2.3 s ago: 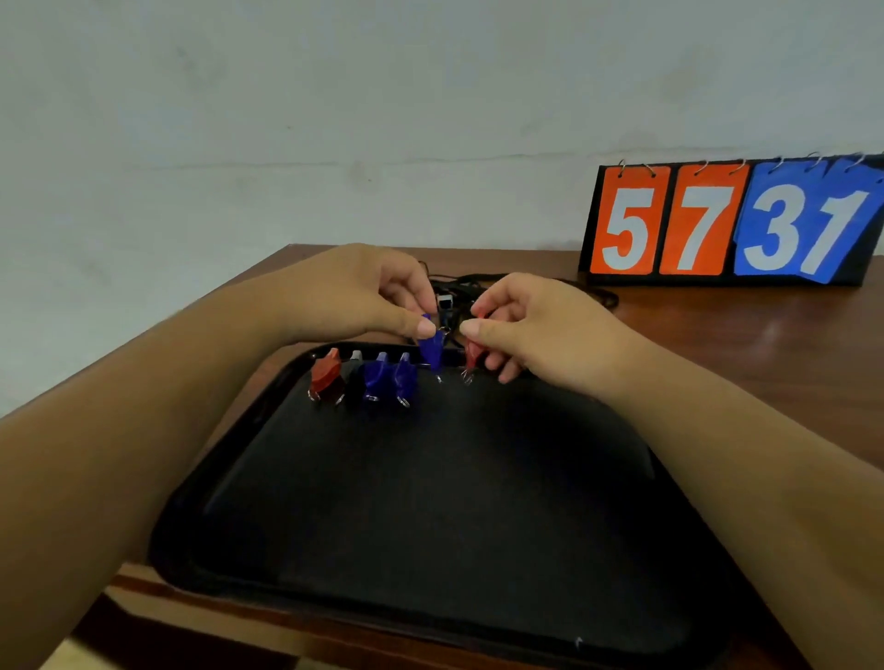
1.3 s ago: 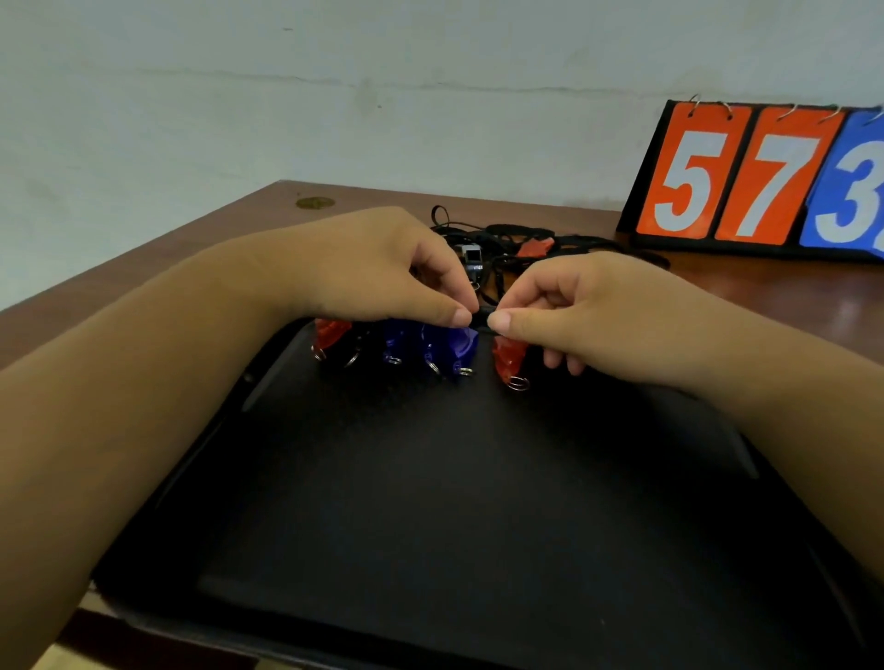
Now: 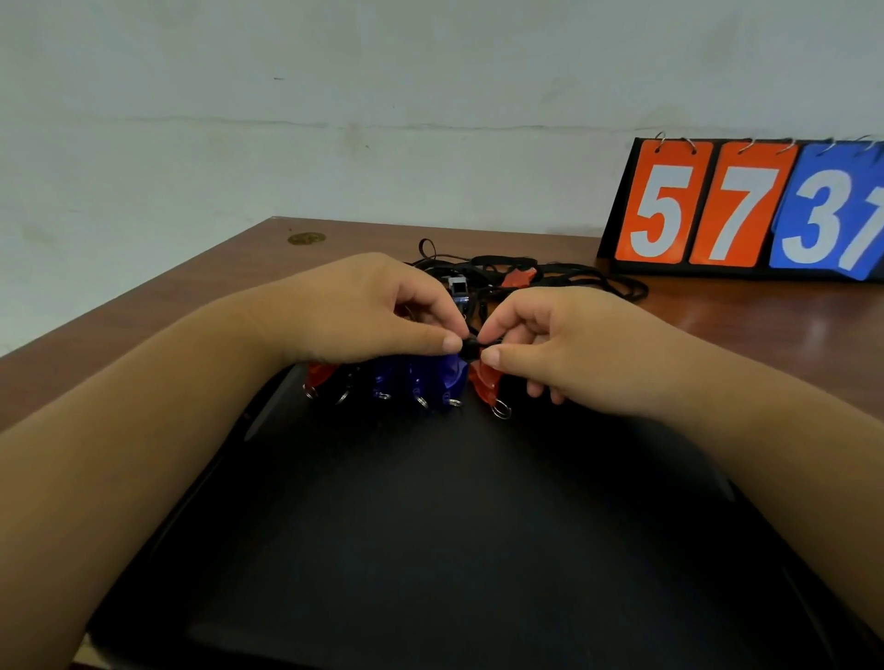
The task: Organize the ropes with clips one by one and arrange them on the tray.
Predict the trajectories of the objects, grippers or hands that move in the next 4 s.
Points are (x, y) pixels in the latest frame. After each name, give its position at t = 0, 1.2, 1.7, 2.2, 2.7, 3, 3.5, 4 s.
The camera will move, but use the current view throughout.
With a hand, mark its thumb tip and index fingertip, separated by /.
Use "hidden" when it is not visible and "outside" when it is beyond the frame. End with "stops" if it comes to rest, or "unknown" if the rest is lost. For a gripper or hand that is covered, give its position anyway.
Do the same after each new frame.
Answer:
black whistle: (459, 292) (459, 292) (458, 292) (464, 302) (449, 270) (463, 247) (456, 224) (467, 219)
red whistle: (518, 279) (518, 279) (518, 279) (521, 284) (536, 261) (557, 241) (580, 219) (574, 251)
left hand: (454, 341)/(468, 333) (441, 258)/(452, 271) (445, 287)/(468, 279) (447, 302)/(456, 288) (443, 269)/(453, 257) (456, 238)/(467, 229) (439, 215)/(467, 209) (466, 205)/(482, 187)
right hand: (486, 346)/(479, 338) (570, 261)/(563, 271) (563, 268)/(535, 252) (534, 294)/(518, 275) (538, 274)/(543, 253) (560, 254)/(562, 231) (607, 207)/(589, 190) (597, 233)/(605, 213)

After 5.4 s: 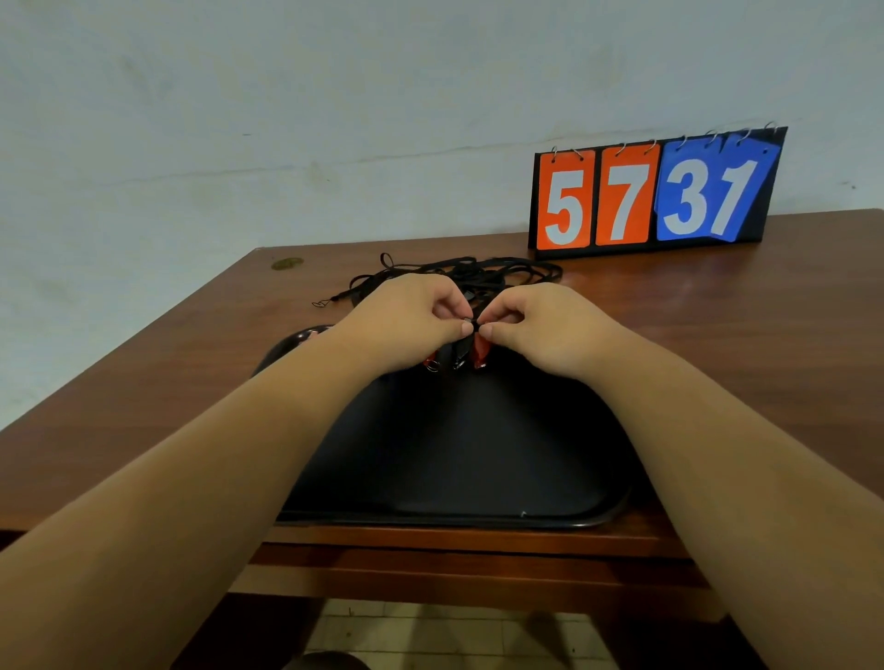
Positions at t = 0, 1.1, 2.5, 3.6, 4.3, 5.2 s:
black whistle: (464, 305) (464, 305) (464, 305) (471, 268) (477, 278) (496, 294)
left hand: (467, 324)/(470, 318) (462, 325)/(468, 320) (461, 308)/(452, 300) (457, 273)/(465, 260) (403, 296)/(423, 300) (407, 315)/(448, 330)
right hand: (483, 325)/(476, 321) (492, 310)/(473, 310) (499, 279)/(472, 272) (474, 251)/(479, 241) (472, 262)/(467, 249) (489, 281)/(472, 282)

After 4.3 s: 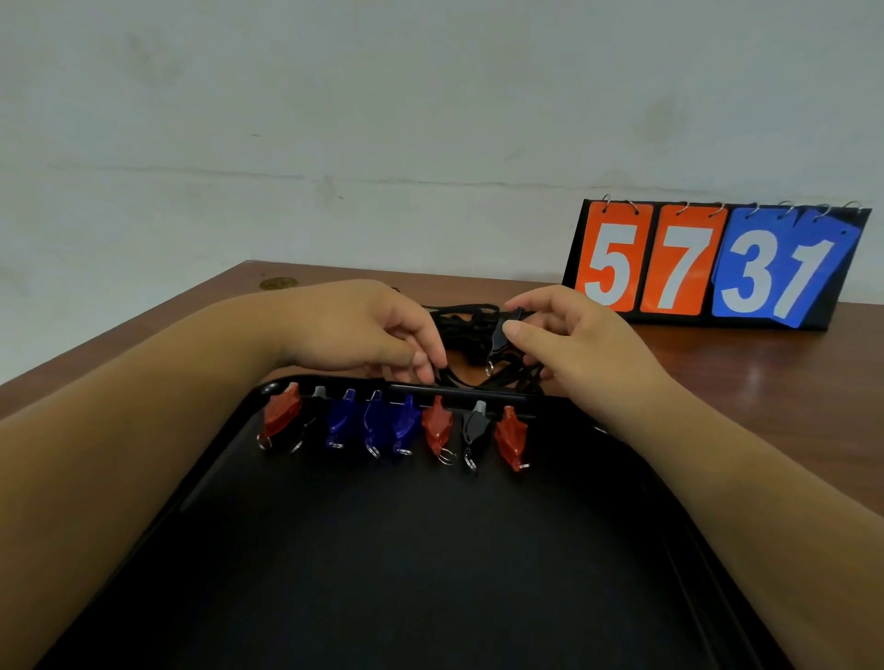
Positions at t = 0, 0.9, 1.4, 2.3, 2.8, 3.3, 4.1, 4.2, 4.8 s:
black whistle: (504, 336) (524, 365) (517, 368) (523, 359) (543, 425) (551, 435) stops
left hand: (415, 351)/(440, 360) (419, 379)/(472, 409) (429, 378)/(479, 407) (436, 391)/(481, 410) (438, 387)/(485, 396) (437, 383)/(481, 396) (440, 396)/(483, 409) (440, 402)/(484, 419) (446, 392)/(489, 402)
right hand: (509, 321)/(504, 303) (532, 350)/(510, 349) (526, 351)/(509, 348) (532, 343)/(512, 336) (534, 395)/(534, 398) (540, 411)/(529, 403) (533, 394)/(534, 394) stops

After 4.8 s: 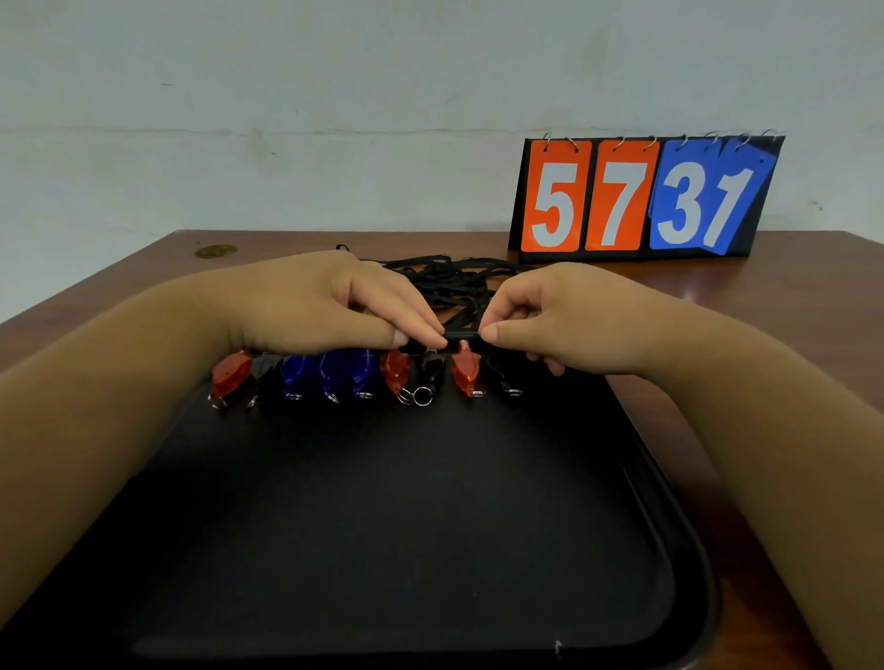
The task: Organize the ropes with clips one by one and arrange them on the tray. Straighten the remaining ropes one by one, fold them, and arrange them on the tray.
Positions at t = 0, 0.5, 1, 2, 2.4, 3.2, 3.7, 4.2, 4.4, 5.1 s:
black lanyard with clip: hidden hidden hidden (492, 307) (500, 267) (526, 209) (539, 70) (560, 173) (596, 171) (716, 23)
left hand: (400, 334)/(443, 338) (389, 270)/(418, 280) (507, 320)/(498, 319) (476, 314)/(481, 313) (495, 257)/(500, 255) (389, 173)/(409, 182) (321, 115)/(346, 117) (386, 25)/outside outside outside
right hand: (482, 326)/(484, 333) (506, 282)/(494, 284) (519, 309)/(493, 304) (509, 301)/(496, 317) (515, 251)/(505, 270) (668, 127)/(639, 129) (812, 22)/outside (806, 136)/(788, 128) (739, 217)/(704, 223) outside/(708, 38)

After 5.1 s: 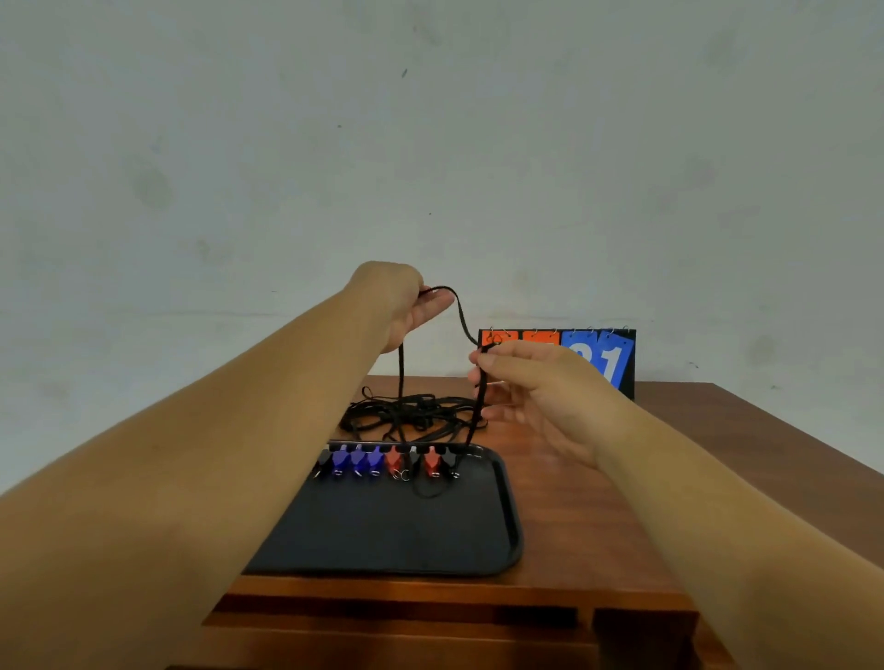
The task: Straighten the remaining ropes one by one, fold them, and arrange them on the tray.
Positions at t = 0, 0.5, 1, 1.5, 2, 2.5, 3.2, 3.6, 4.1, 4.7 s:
black lanyard with clip: (478, 352) (478, 399) (485, 362) (491, 379) (468, 376) (404, 402) (383, 465) (380, 493) (379, 505) (381, 506)
left hand: (419, 295)/(425, 289) (466, 300)/(487, 296) (484, 232)/(483, 242) (440, 251)/(444, 249) (363, 316)/(367, 321) (311, 367)/(317, 371) (261, 436)/(272, 430) (257, 472)/(273, 470) stops
right hand: (479, 360)/(470, 360) (483, 309)/(476, 318) (492, 283)/(489, 282) (470, 308)/(466, 314) (463, 382)/(455, 400) (465, 410)/(452, 435) (488, 465)/(489, 481) (484, 487)/(489, 502) (484, 491)/(487, 499) (491, 483)/(488, 490)

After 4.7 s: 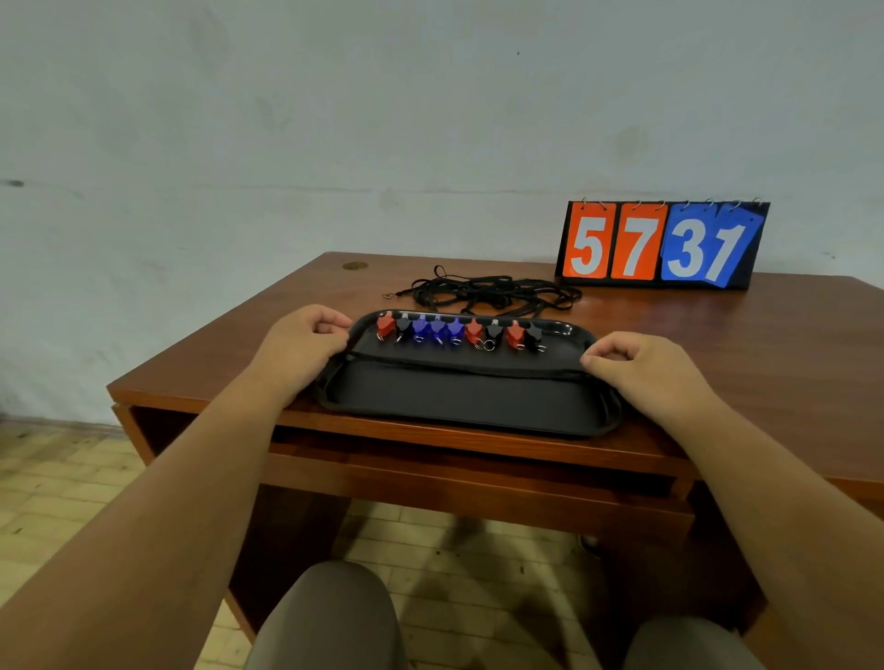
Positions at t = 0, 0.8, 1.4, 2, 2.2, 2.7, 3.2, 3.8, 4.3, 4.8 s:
black lanyard with clip: hidden hidden hidden (558, 297) (568, 281) (575, 241) (555, 244) (594, 149) (568, 173) (506, 232)
left hand: (344, 336)/(352, 324) (363, 298)/(361, 283) (471, 272)/(484, 269) (541, 294)/(549, 284) (548, 285)/(542, 292) (499, 229)/(497, 242) (544, 194)/(540, 198) (529, 158)/(525, 166) (455, 166)/(461, 182) (376, 202)/(378, 204)
right hand: (585, 355)/(582, 361) (609, 319)/(594, 334) (596, 281)/(584, 288) (566, 304)/(562, 309) (598, 268)/(590, 276) (666, 263)/(656, 260) (589, 280)/(609, 247) (677, 147)/(658, 142) (714, 178)/(696, 175) (654, 243)/(644, 248)

